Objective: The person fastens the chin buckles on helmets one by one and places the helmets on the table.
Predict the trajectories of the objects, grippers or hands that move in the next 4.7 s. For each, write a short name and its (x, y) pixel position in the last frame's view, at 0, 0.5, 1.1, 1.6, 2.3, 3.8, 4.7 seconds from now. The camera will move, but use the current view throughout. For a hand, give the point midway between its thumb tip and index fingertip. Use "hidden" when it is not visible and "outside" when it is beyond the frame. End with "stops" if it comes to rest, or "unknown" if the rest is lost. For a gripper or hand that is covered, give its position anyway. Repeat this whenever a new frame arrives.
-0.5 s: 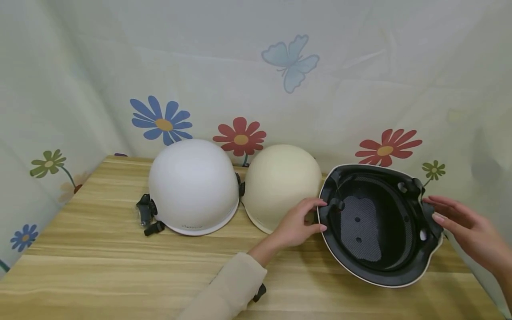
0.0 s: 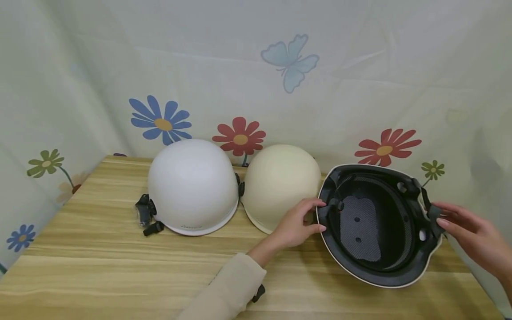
right hand: (422, 210) (429, 223) (434, 237) (452, 229) (429, 198) (428, 237) (436, 243)

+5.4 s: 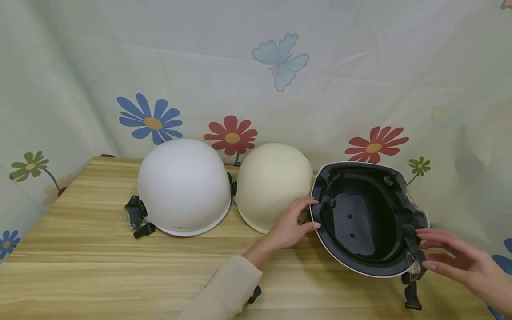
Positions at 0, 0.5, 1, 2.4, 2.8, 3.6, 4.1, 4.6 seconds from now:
right hand: (408, 244) (404, 246) (403, 251) (388, 242) (379, 240) (349, 234) (343, 235) (357, 231)

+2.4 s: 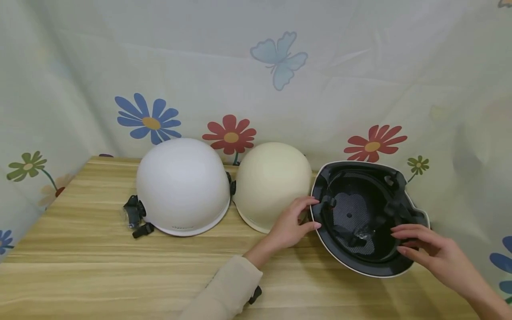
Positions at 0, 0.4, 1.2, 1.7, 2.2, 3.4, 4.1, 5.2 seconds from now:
left hand: (313, 211) (313, 215) (315, 218) (315, 217) (312, 217) (317, 222) stops
right hand: (387, 241) (378, 239) (348, 233) (342, 233) (356, 229) (378, 226) (368, 228) (366, 226)

